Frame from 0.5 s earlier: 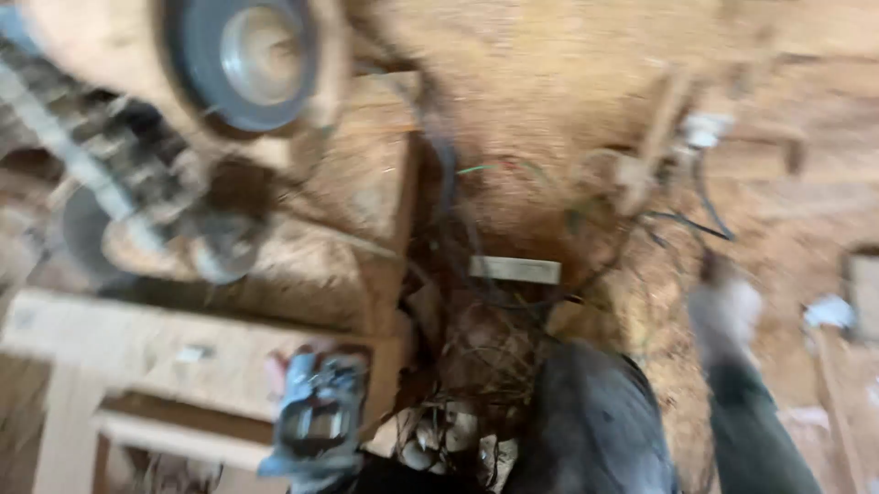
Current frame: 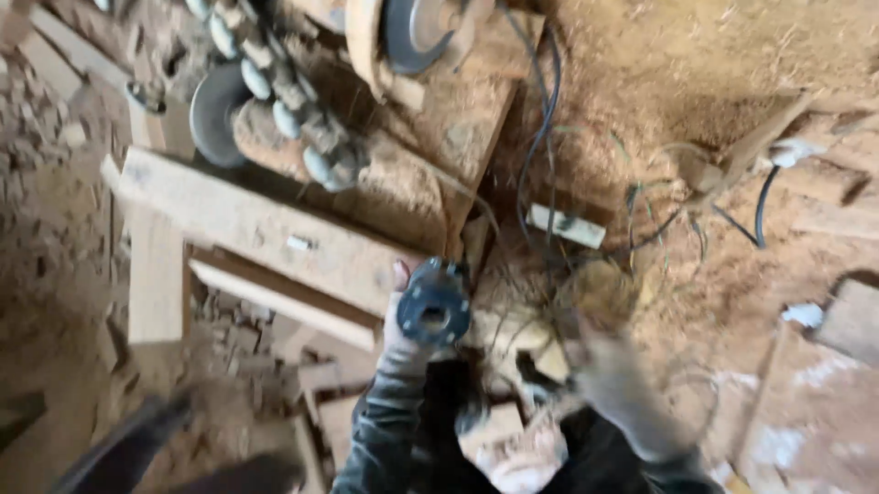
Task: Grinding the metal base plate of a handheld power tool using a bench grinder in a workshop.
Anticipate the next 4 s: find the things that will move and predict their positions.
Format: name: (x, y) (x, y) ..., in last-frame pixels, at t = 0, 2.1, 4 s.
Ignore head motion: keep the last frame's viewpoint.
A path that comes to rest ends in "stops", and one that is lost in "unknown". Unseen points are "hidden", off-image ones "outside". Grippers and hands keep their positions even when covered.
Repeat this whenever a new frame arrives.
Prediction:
blue handheld trim router: (434, 307) hidden outside

